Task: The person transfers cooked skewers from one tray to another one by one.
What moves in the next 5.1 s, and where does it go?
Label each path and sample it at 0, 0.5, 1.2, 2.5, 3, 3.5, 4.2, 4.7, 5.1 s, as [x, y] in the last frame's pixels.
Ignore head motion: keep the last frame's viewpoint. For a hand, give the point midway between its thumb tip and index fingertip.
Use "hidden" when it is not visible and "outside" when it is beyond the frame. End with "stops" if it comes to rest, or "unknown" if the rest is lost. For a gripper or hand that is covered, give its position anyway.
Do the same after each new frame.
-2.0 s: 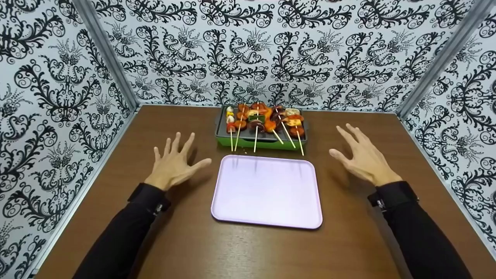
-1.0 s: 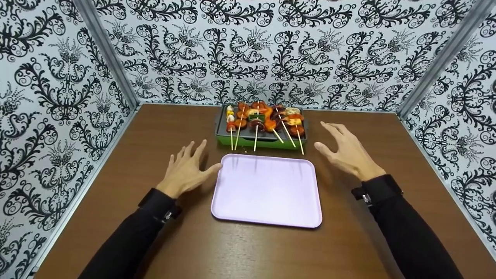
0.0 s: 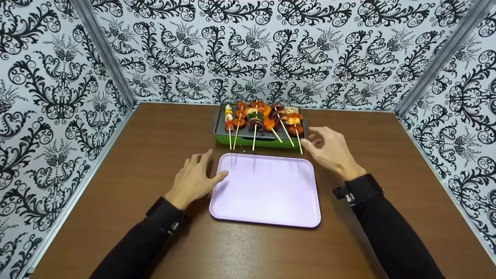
lotus root and mixed vegetable skewer: [295, 125] [295, 125] [294, 125] [296, 125] [300, 123] [301, 126] [286, 145] [276, 163] [265, 173]
left hand: [220, 163] [220, 168] [218, 175] stops
right hand: [307, 137] [303, 139] [299, 145] [302, 148] [306, 147] [305, 153] [294, 178] [286, 196] [275, 206]

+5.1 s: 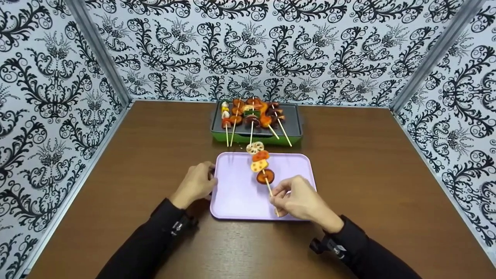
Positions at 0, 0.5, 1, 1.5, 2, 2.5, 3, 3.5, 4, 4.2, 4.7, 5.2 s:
lotus root and mixed vegetable skewer: [263, 170] [244, 178] [230, 184] [227, 184] stops
right hand: [273, 202] [250, 211] [235, 216] [228, 217] [225, 217] [229, 210] [242, 189] [256, 162] [258, 140] [256, 136] [253, 137] [251, 139]

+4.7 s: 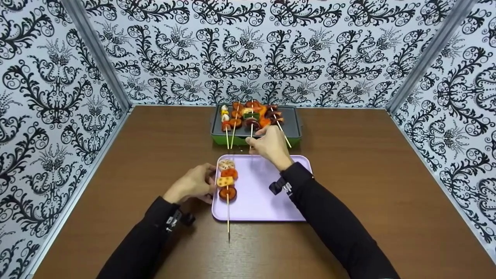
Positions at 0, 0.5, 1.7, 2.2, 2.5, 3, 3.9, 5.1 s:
shrimp, green pepper and octopus skewer: [252, 119] [252, 118] [252, 119] [255, 118] [256, 121] [258, 129] [256, 151] [247, 174]
right hand: [253, 139] [251, 141] [252, 142] [256, 144] [258, 149] [261, 161] [262, 185] [255, 208]

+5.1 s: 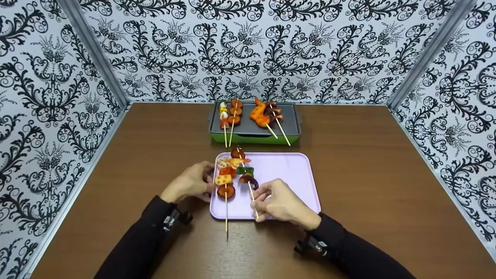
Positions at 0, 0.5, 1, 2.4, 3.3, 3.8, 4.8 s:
shrimp, green pepper and octopus skewer: [246, 172] [244, 174] [243, 179] stops
right hand: [254, 206] [252, 209] [250, 214] [249, 208] [263, 178] [271, 151] [267, 134]

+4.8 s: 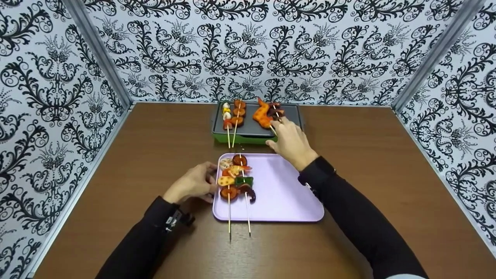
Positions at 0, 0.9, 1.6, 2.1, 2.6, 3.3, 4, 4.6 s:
orange chicken wing skewer: [263, 119] [264, 118] [262, 123] [264, 123] [263, 121] [263, 131] [262, 155] [261, 168]
right hand: [270, 136] [279, 134] [282, 136] [282, 142] [279, 142] [277, 158] [278, 184] [278, 197]

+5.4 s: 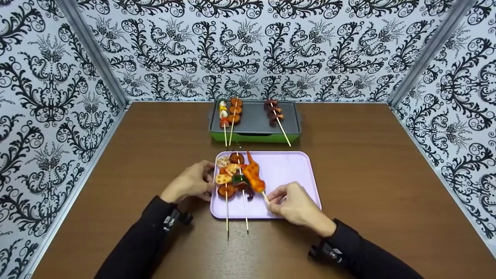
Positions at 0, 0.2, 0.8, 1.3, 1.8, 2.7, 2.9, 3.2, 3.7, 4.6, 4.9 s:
right hand: [270, 207] [267, 210] [263, 214] [263, 213] [267, 202] [285, 168] [287, 158] [288, 144] [280, 132] [283, 131] [285, 131]

